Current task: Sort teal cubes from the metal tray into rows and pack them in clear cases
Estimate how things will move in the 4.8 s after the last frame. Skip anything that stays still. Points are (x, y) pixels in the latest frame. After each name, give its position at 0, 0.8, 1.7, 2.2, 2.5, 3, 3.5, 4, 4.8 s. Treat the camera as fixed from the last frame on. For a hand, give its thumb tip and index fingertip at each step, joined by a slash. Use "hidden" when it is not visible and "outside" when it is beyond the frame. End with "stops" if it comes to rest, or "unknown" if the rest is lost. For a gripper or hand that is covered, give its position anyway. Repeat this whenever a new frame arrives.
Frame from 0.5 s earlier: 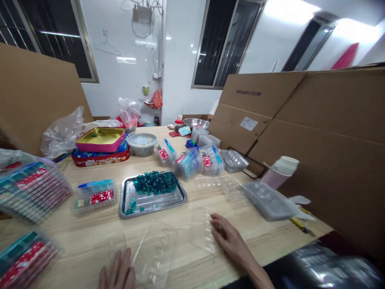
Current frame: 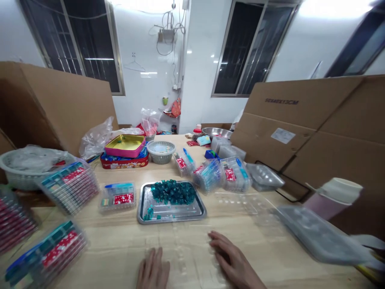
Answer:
clear plastic blister tray: (153, 255) (145, 264) stops
clear plastic blister tray: (224, 249) (230, 238) hidden hidden hidden hidden hidden hidden hidden
teal cube: hidden hidden (154, 226) (153, 232) (150, 234) stops
teal cube: hidden hidden hidden hidden hidden (161, 214) (155, 241) stops
left hand: (165, 274)/(164, 263) (178, 258)/(180, 251) (163, 222)/(161, 219) (154, 230)/(157, 230) (154, 230)/(157, 231) (152, 222)/(154, 222) (149, 231)/(151, 232) (150, 231)/(152, 234) (157, 237)/(156, 233)
right hand: (218, 253)/(210, 246) (184, 203)/(179, 201) (162, 226)/(164, 221) (160, 230)/(159, 232) (167, 209)/(164, 209) (165, 213)/(163, 211) (162, 235)/(157, 239) (176, 199)/(172, 202) (158, 234)/(163, 232)

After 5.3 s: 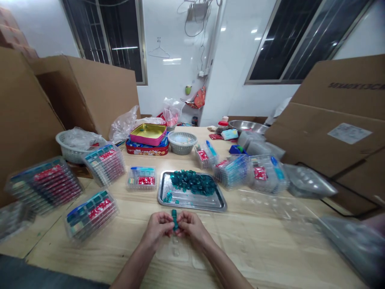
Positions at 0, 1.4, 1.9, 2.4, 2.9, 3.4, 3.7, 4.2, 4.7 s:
teal cube: (175, 220) (172, 228) hidden hidden hidden (174, 229) stops
teal cube: hidden hidden (171, 228) (175, 228) (176, 234) (174, 239) stops
teal cube: hidden hidden hidden hidden hidden hidden hidden (191, 195) (174, 224)
left hand: (178, 222)/(172, 221) (172, 218)/(170, 217) (166, 215)/(172, 212) (175, 223)/(173, 221) (175, 236)/(173, 227) (170, 237)/(175, 239) (176, 239)/(176, 239) (175, 225)/(173, 229) (175, 219)/(172, 216)
right hand: (175, 221)/(178, 221) (172, 232)/(170, 227) (175, 230)/(173, 229) (177, 228)/(179, 224) (178, 234)/(181, 229) (182, 236)/(177, 236) (193, 203)/(189, 204) (192, 198)/(189, 196) (179, 228)/(178, 227)

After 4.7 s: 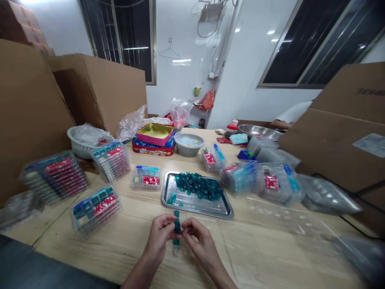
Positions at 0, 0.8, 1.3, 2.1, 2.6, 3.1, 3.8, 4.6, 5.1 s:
teal cube: (177, 227) (178, 235) (177, 249) (173, 254) hidden hidden hidden hidden hidden
teal cube: hidden (171, 232) (166, 243) (170, 244) (172, 244) (201, 244) (210, 223) hidden hidden
left hand: (179, 222)/(176, 219) (178, 239)/(178, 230) (176, 249)/(174, 248) (169, 241)/(168, 250) (172, 226)/(173, 228) (209, 250)/(199, 242) (208, 219)/(209, 222) (201, 226)/(203, 227) (199, 226)/(198, 224)
right hand: (182, 231)/(181, 230) (180, 233)/(183, 238) (178, 248)/(180, 242) (180, 257)/(171, 257) (180, 249)/(168, 240) (202, 254)/(204, 246) (216, 221)/(211, 222) (210, 223)/(206, 225) (205, 199)/(200, 195)

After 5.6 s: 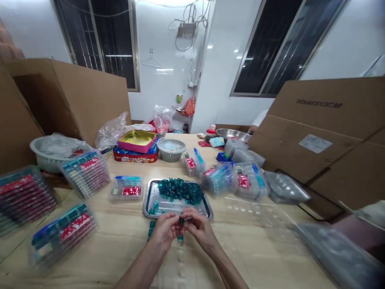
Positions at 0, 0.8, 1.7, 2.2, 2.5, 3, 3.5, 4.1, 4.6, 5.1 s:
teal cube: (180, 238) hidden (184, 249) (182, 256) stops
teal cube: hidden hidden hidden hidden hidden hidden (190, 207) (181, 225) (176, 232) (175, 228)
left hand: (182, 214)/(180, 218) (186, 234)/(181, 217) (182, 248)/(182, 236) (173, 254)/(180, 253) (180, 261)/(187, 260) (179, 244)/(181, 242) (179, 238)/(179, 241) (180, 223)/(177, 229) (171, 217)/(166, 223) (174, 221)/(171, 225)
right hand: (183, 224)/(182, 219) (183, 236)/(185, 225) (185, 246)/(188, 240) (187, 250)/(183, 250) (191, 235)/(188, 235) (198, 203)/(194, 203) (192, 207)/(190, 205) (182, 228)/(183, 229) (182, 230)/(176, 228) (179, 231)/(173, 225)

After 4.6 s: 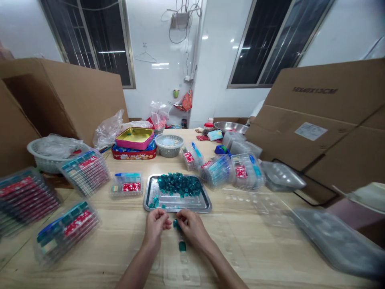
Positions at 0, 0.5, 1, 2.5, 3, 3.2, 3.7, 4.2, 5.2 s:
teal cube: (176, 223) (174, 219) (179, 221) (183, 229) (183, 233) (183, 233) hidden hidden (180, 231)
teal cube: hidden hidden hidden hidden hidden hidden (182, 193) (184, 248) (181, 252)
left hand: (170, 210)/(166, 215) (173, 213)/(171, 217) (182, 224)/(176, 224) (182, 229)/(177, 225) (177, 231)/(182, 230) (179, 231)/(184, 232) (182, 232)/(185, 236) (180, 226)/(182, 231) (179, 226)/(182, 229)
right hand: (181, 221)/(176, 220) (179, 222)/(173, 217) (179, 225)/(182, 223) (187, 229)/(187, 222) (190, 232)/(186, 230) (191, 231)/(186, 232) (186, 196)/(180, 193) (189, 248)/(185, 246) (189, 193)/(185, 191)

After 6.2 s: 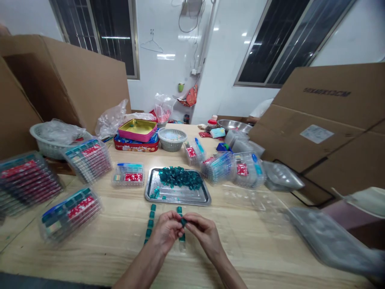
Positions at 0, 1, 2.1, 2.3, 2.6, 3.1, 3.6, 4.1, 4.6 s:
clear plastic blister tray: (144, 229) (144, 229) (119, 221) stops
clear plastic blister tray: (177, 232) (177, 232) (149, 231) stops
clear plastic blister tray: (224, 238) (224, 238) (224, 238) (178, 231) stops
teal cube: (153, 207) (153, 207) (131, 202) stops
teal cube: (152, 214) (152, 214) (128, 210) stops
teal cube: (150, 223) (150, 223) (125, 218) stops
teal cube: (149, 233) (149, 233) (121, 227) stops
teal cube: (146, 242) (146, 242) (117, 237) stops
teal cube: (179, 210) (179, 210) (155, 211) stops
teal cube: (182, 232) (182, 232) (154, 228) (150, 227) stops
teal cube: (180, 221) (180, 221) (153, 217) stops
teal cube: (183, 221) (179, 252) hidden hidden (146, 247) stops
teal cube: hidden hidden (188, 200) (187, 205) (181, 206) (180, 210) hidden hidden hidden
teal cube: hidden hidden (189, 194) (189, 194) (189, 194) (189, 194) (181, 210) (183, 213) (182, 214)
left hand: (184, 225)/(180, 218) (171, 252)/(181, 242) (170, 263)/(178, 230) (180, 245)/(182, 227) (185, 248)/(185, 231) (185, 255)/(185, 233) (181, 216)/(183, 216) (184, 217)/(186, 217) (184, 221)/(182, 227)
right hand: (186, 225)/(183, 219) (184, 251)/(181, 256) (190, 203)/(188, 197) (189, 208)/(187, 202) (185, 208)/(182, 208) (189, 195)/(187, 193) (185, 211)/(187, 209) (185, 211)/(185, 212) (185, 212)/(188, 215)

